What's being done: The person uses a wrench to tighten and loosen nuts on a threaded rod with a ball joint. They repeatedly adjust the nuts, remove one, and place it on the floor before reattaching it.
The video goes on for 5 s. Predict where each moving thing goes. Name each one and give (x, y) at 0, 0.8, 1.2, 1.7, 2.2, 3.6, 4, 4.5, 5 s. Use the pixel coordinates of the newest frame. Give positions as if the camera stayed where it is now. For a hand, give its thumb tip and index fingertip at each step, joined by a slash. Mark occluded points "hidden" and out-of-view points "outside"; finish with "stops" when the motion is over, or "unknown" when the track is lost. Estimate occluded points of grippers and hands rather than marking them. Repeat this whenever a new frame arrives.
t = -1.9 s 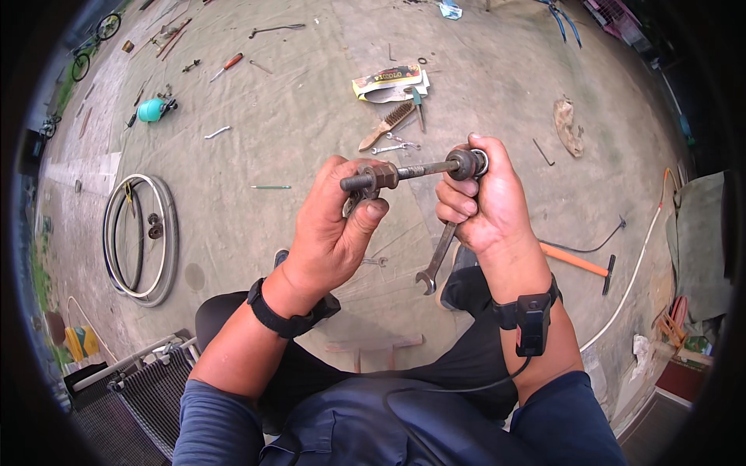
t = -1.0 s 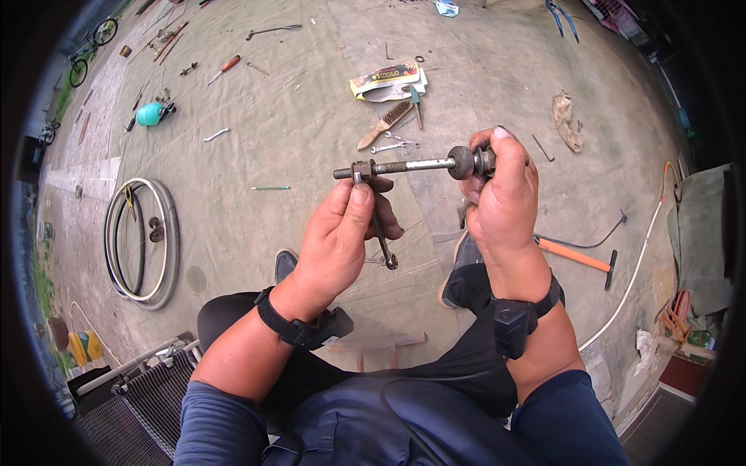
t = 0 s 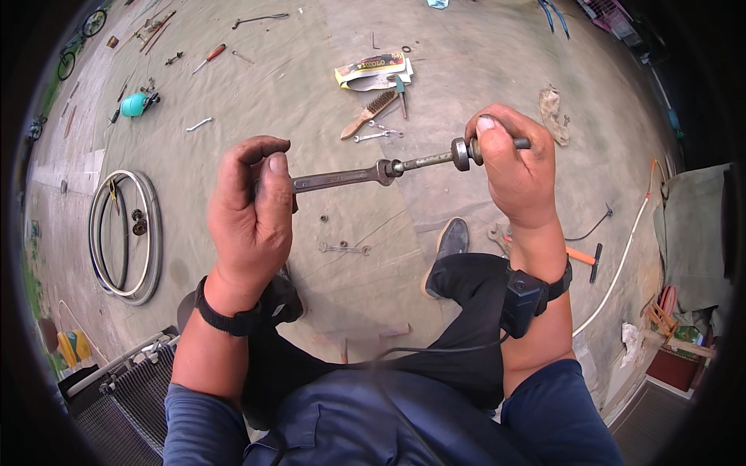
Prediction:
threaded axle rod with nuts and bearings: (443, 157) (396, 154) (451, 105) (383, 219) (444, 93) (407, 195) (392, 195) (438, 115) (400, 211)
silver combination wrench: (332, 179) (362, 212) (348, 153) (300, 209) (364, 158) (294, 187) (340, 217) (331, 156) (342, 222)
dark combination wrench: hidden (436, 178) (424, 190) (407, 208) hidden hidden (412, 195) (409, 194) (406, 193)
left hand: (281, 161)/(281, 144) (380, 203)/(398, 210) (324, 190)/(321, 167) (285, 123)/(302, 133) (329, 189)/(361, 193) (232, 121)/(251, 122) (349, 167)/(362, 172) (305, 170)/(307, 155) (331, 152)/(352, 161)
right hand: (482, 125)/(473, 145) (491, 88)/(457, 114) (512, 81)/(492, 103) (458, 107)/(430, 158) (520, 68)/(489, 90) (450, 125)/(442, 164) (479, 89)/(444, 130) (500, 81)/(482, 106) (485, 95)/(454, 139)

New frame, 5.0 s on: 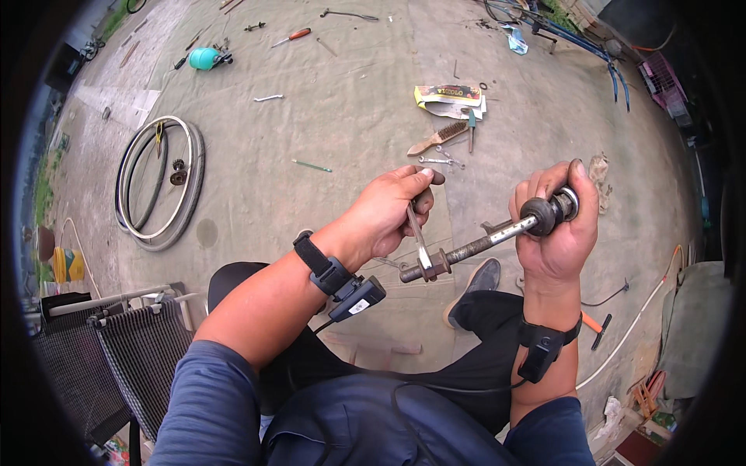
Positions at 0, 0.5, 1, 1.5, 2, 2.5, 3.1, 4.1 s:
threaded axle rod with nuts and bearings: (492, 240) (542, 160) (499, 194) (505, 200) (517, 192) (514, 166) (488, 227) (492, 212)
silver combination wrench: (417, 235) (451, 181) (400, 177) (439, 251) (414, 177) (452, 214) (388, 188) (387, 183)
dark combination wrench: (501, 226) (510, 222) (518, 218) (527, 214) (537, 212) (546, 210) hidden hidden
left hand: (426, 169)/(440, 182) (437, 208)/(428, 190) (366, 132)/(367, 134) (459, 240)/(471, 255) (372, 147)/(378, 149) (455, 239)/(467, 247) (350, 117)/(365, 130) (358, 135)/(358, 133)
right hand: (581, 166)/(551, 194) (594, 152)/(577, 159) (540, 181)/(530, 197) (598, 151)/(564, 171) (562, 172)/(546, 192) (602, 150)/(566, 161) (535, 199)/(520, 223) (540, 190)/(524, 210)

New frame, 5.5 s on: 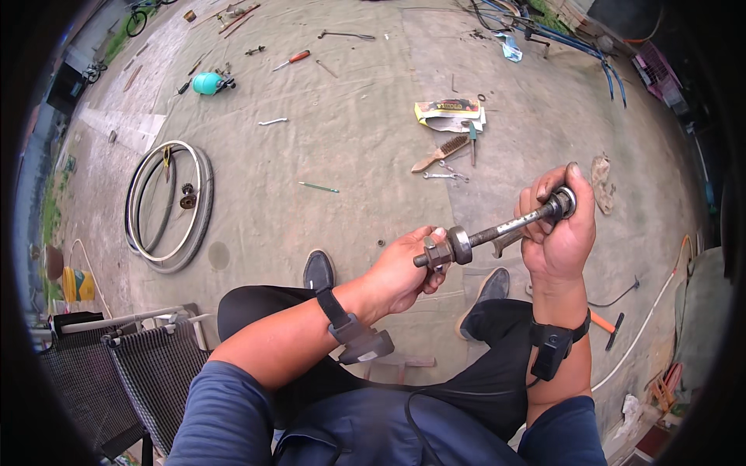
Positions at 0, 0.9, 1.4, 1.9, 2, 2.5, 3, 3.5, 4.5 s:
threaded axle rod with nuts and bearings: (499, 231) (500, 218) (508, 212) (520, 197) (530, 171) (511, 211) (506, 177) (507, 200) (517, 164)
silver combination wrench: (432, 250) (432, 235) (417, 198) (452, 235) (467, 217) (418, 206) (447, 222) (416, 203) (439, 196)
dark combination wrench: (511, 238) (517, 232) (522, 229) (527, 226) (540, 220) (534, 221) (529, 222) hidden hidden
left hand: (438, 225)/(452, 239) (435, 217)/(446, 231) (387, 173)/(388, 167) (442, 237)/(455, 252) (450, 246)/(462, 261) (392, 188)/(390, 188) (442, 236)/(453, 244) (397, 190)/(395, 185) (403, 228)/(415, 202)
right hand: (576, 170)/(549, 196) (573, 166)/(548, 188) (553, 170)/(538, 197) (584, 160)/(567, 181) (593, 158)/(575, 174) (554, 169)/(541, 196) (576, 152)/(553, 167) (547, 163)/(535, 186) (564, 145)/(544, 162)

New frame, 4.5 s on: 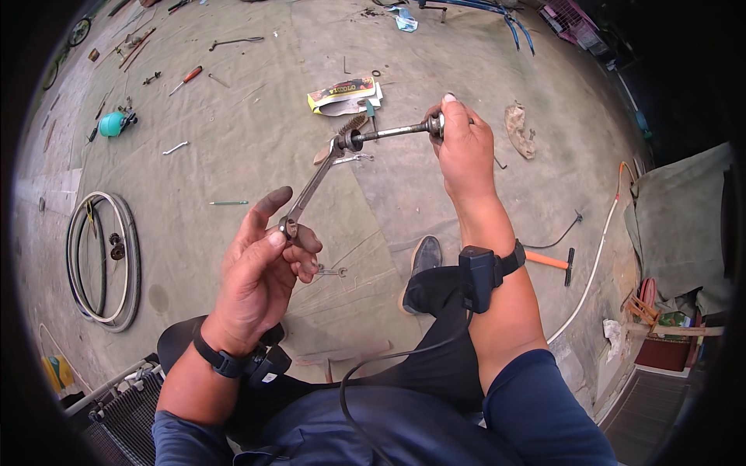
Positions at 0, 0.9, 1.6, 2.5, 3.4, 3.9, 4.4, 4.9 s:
threaded axle rod with nuts and bearings: (397, 130) (371, 154) (362, 206) (396, 148) (400, 146) (379, 199) (412, 158) (386, 206)
silver combination wrench: (312, 186) (329, 227) (266, 211) (295, 198) (312, 203) (316, 240) (319, 201) (320, 241)
dark combination wrench: hidden (424, 186) hidden hidden hidden (402, 193) (403, 198) (403, 203)
left hand: (278, 230)/(294, 198) (345, 248)/(361, 245) (219, 162)/(229, 153) (248, 218)/(261, 188) (292, 235)/(287, 195) (312, 209)/(328, 219) (284, 217)/(295, 200) (316, 213)/(328, 216)
right hand: (447, 98)/(428, 121) (446, 98)/(419, 124) (402, 120)/(389, 161) (453, 96)/(433, 129) (452, 98)/(436, 126) (445, 99)/(421, 141) (453, 104)/(441, 134) (442, 105)/(419, 149)

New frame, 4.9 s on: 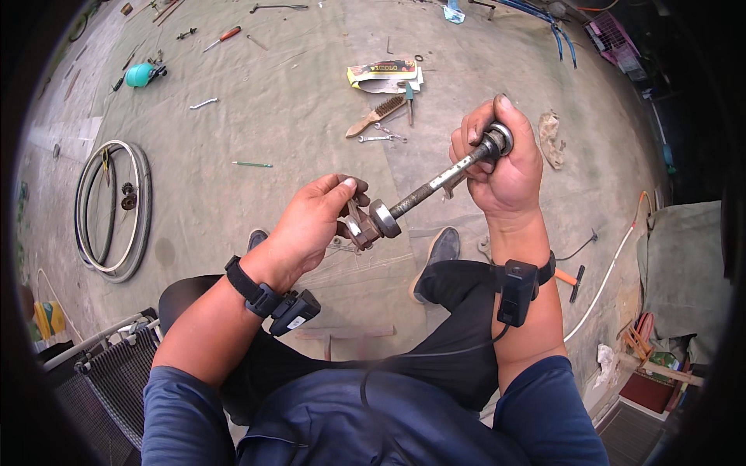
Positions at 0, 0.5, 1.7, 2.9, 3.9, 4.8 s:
threaded axle rod with nuts and bearings: (435, 185) (453, 136) (393, 179) (403, 159) (412, 156) (411, 154)
silver combination wrench: (352, 213) (366, 180) (305, 168) (329, 169) (322, 164) (312, 170)
dark combination wrench: (452, 185) hidden (435, 186) (441, 206) (458, 186) (456, 187)
left hand: (353, 183)/(364, 189) (321, 203)/(353, 204) (293, 138)/(314, 147) (345, 186)/(327, 189) (339, 177)/(343, 193) (341, 179)/(338, 189)
right hand: (505, 96)/(478, 134) (513, 95)/(488, 123) (460, 106)/(437, 143) (467, 111)/(448, 138) (489, 102)/(462, 129) (489, 101)/(463, 129)

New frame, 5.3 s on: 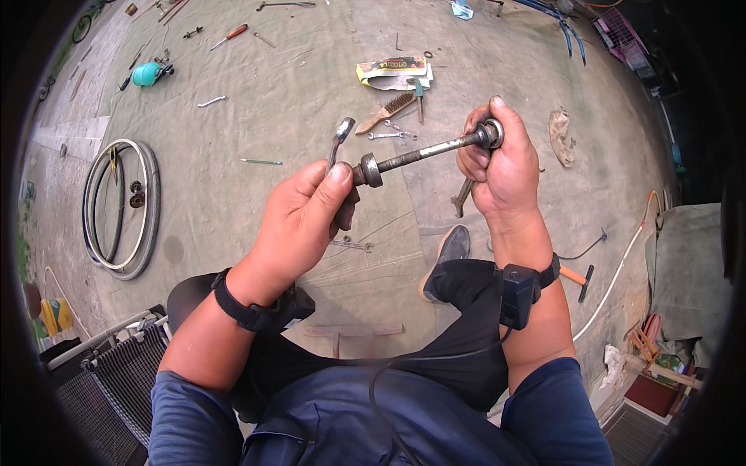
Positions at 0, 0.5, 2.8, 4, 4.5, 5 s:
silver combination wrench: (330, 169) (323, 170) (320, 175) (326, 184) stops
left hand: (352, 182)/(349, 190) (345, 171)/(350, 175) (340, 168)/(350, 182) (336, 163)/(353, 189) stops

